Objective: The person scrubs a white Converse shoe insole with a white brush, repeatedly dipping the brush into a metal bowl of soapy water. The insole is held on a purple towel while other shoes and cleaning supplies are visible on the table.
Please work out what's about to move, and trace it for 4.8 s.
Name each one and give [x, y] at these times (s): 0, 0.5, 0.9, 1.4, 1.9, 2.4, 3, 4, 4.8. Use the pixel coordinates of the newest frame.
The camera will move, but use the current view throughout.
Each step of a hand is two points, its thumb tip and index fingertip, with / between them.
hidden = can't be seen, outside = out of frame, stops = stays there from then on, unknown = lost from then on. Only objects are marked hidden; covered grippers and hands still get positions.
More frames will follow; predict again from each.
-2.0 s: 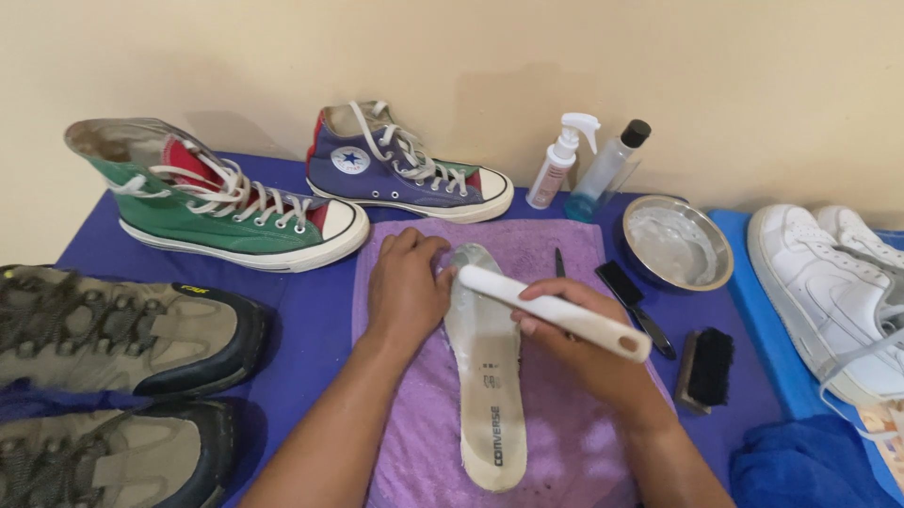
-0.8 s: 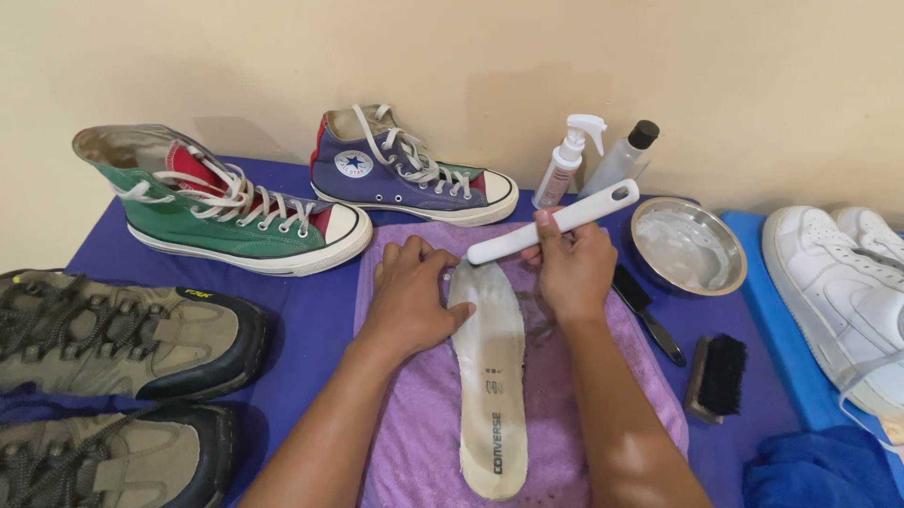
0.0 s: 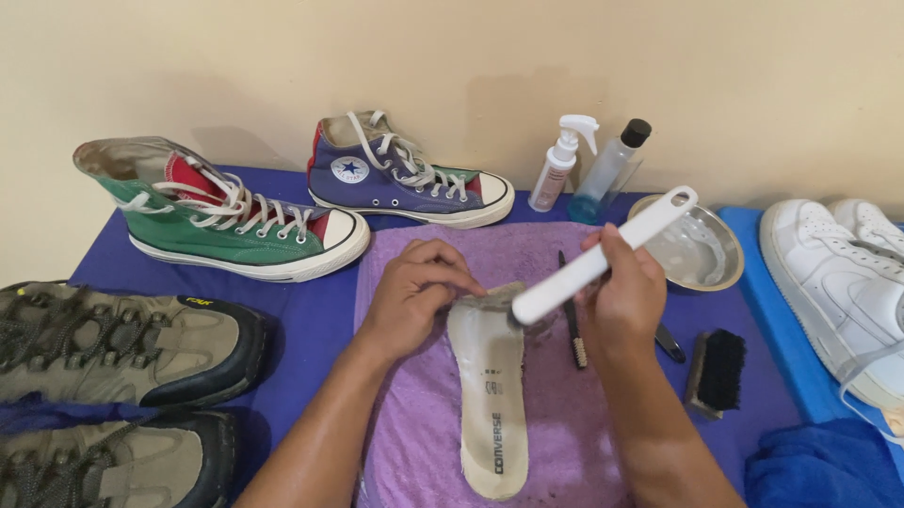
white long-handled brush: [603, 255] [600, 295] [602, 290] [587, 289] [587, 287] [586, 283] [586, 284] [563, 278] [505, 344]
left hand: [454, 295]/[481, 293] [467, 320]/[487, 330] [448, 286]/[482, 260] [440, 292]/[452, 270] [414, 262]/[422, 249] [421, 265]/[424, 250] [409, 267]/[429, 237] [477, 332]/[464, 273] [478, 335]/[464, 267]
right hand: [610, 228]/[585, 245] [589, 274]/[569, 297] [592, 269]/[572, 290] [577, 269]/[559, 287] [577, 267]/[558, 285] [579, 264]/[559, 282] [580, 264]/[558, 283] [552, 269]/[550, 265] [524, 366]/[488, 330]

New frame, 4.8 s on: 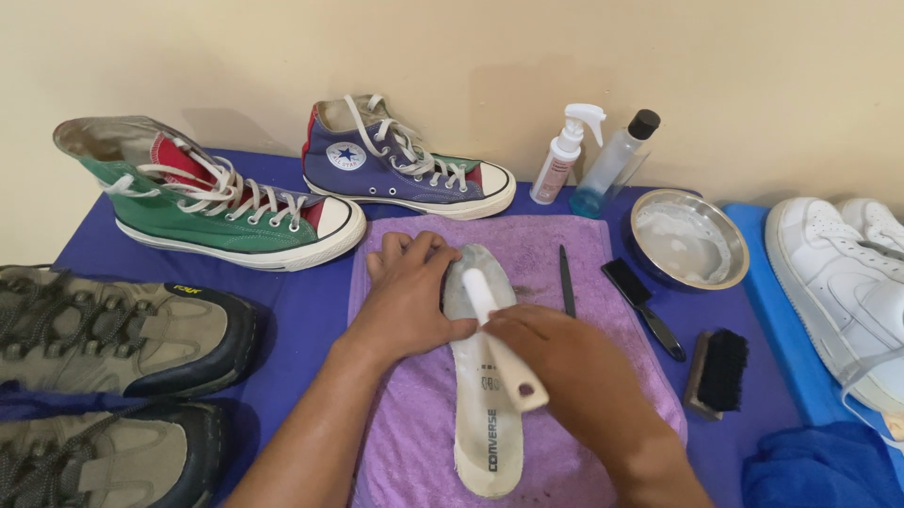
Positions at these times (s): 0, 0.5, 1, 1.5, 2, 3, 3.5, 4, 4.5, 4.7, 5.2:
white long-handled brush: [503, 340] [493, 297] [496, 322] [498, 301] [508, 290] [513, 288] [525, 308] [523, 315] [512, 290] [542, 328] [528, 316]
right hand: [522, 363]/[486, 325] [489, 308]/[482, 294] [495, 328]/[482, 312] [497, 341]/[484, 301] [499, 296]/[496, 288] [504, 296]/[509, 295] [526, 314]/[512, 305] [516, 324]/[499, 309] [507, 299]/[505, 292] [528, 324]/[521, 315] [520, 320]/[513, 314]

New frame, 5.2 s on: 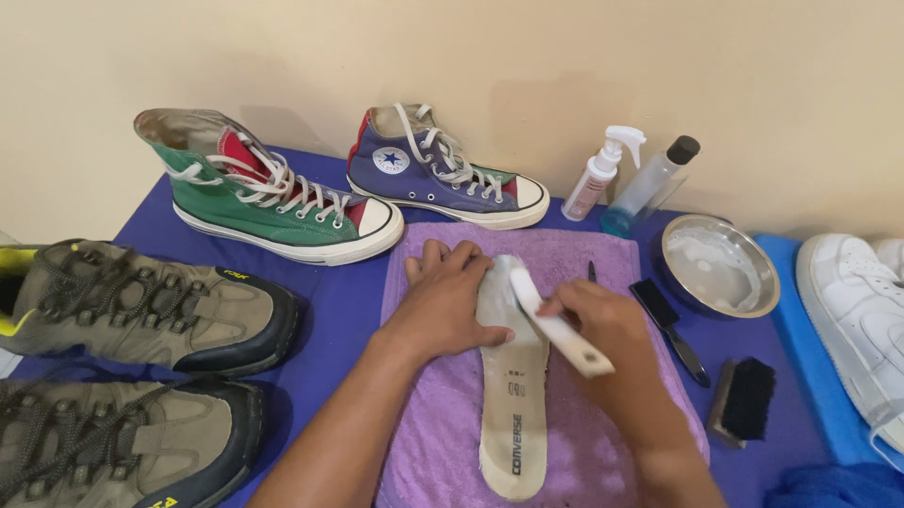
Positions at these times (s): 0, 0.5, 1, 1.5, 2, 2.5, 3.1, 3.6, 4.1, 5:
white long-handled brush: [557, 326] [553, 308] [538, 300] [551, 309] [555, 307] [553, 307] [584, 347] [589, 341] [558, 305] [573, 301]
right hand: [548, 330]/[543, 323] [547, 311]/[544, 304] [537, 300]/[536, 298] [540, 315]/[544, 314] [541, 309]/[550, 309] [542, 306]/[553, 309] [561, 336]/[569, 331] [572, 329]/[573, 327] [541, 300]/[554, 305] [552, 288]/[567, 299]

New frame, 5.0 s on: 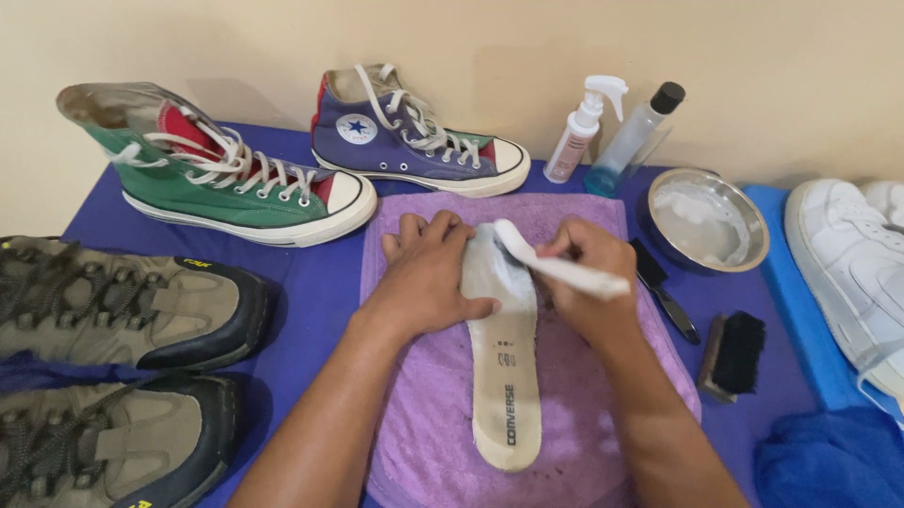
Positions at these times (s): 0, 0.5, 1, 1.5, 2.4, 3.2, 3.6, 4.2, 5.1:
white long-handled brush: [558, 267] [557, 288] [574, 300] [636, 275] [790, 241] [846, 256] [854, 258] [720, 263] [510, 295]
left hand: [494, 311]/[471, 239] [494, 310]/[471, 240] [494, 310]/[472, 240] [495, 311]/[472, 240] [488, 264]/[473, 231] [458, 247]/[463, 237] [449, 243]/[454, 238] [472, 261]/[453, 243] [470, 276]/[461, 248]
right hand: [535, 255]/[551, 265] [533, 276]/[553, 282] [543, 287]/[559, 293] [592, 274]/[608, 275] [737, 235]/[746, 220] [800, 239]/[804, 214] [834, 234]/[822, 227] [692, 237]/[677, 235] [492, 294]/[488, 274]

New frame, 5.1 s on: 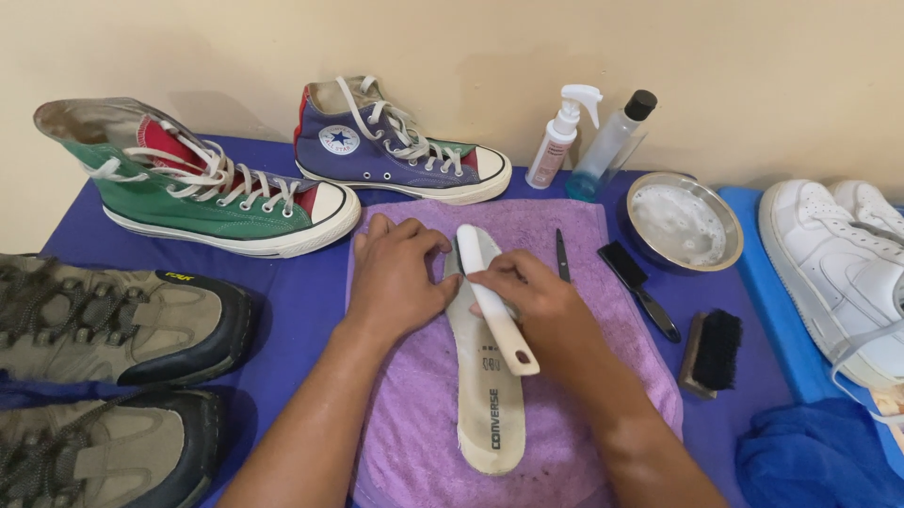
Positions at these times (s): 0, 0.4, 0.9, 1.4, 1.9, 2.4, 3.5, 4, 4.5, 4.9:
white long-handled brush: [493, 301] [492, 289] [486, 287] [516, 274] [540, 263] [522, 266] [489, 293] [492, 283] [492, 270] [496, 266]
right hand: [476, 301]/[471, 281] [493, 317]/[479, 288] [492, 320]/[485, 294] [529, 278]/[541, 281] [539, 256]/[583, 258] [515, 266]/[553, 266] [486, 297]/[470, 274] [475, 284]/[472, 271] [475, 268]/[475, 260] [478, 261]/[476, 256]

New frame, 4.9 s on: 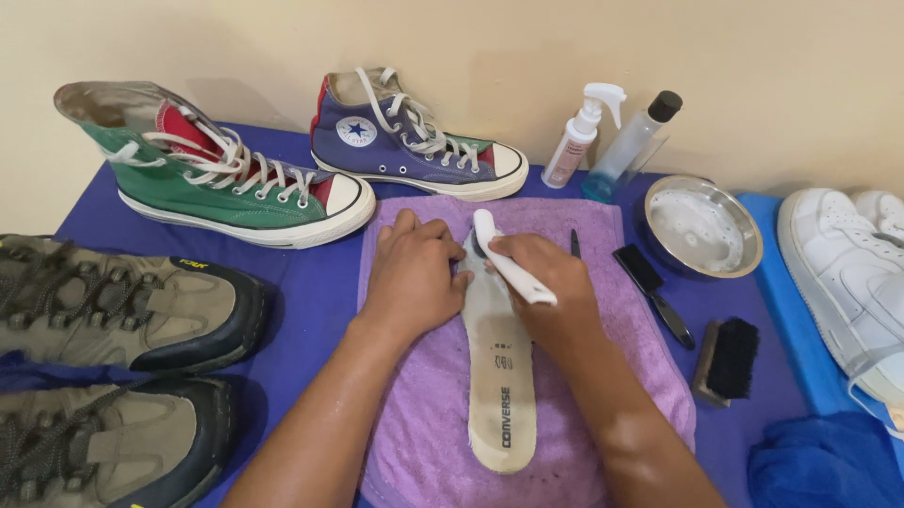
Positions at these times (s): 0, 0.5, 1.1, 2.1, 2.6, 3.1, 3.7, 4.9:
white long-handled brush: [510, 264] [514, 290] [507, 264] [514, 284] [512, 269] [493, 307] [496, 276] [505, 311]
left hand: [463, 278]/[460, 260] [465, 277]/[462, 260] [461, 271]/[460, 258] [460, 264]/[461, 260] stops
right hand: [492, 258]/[490, 253] [486, 280]/[489, 270] [492, 261]/[487, 252] [491, 269]/[479, 258] [491, 267]/[482, 253] [492, 299]/[477, 277] [491, 281]/[482, 258] [490, 295]/[476, 273]

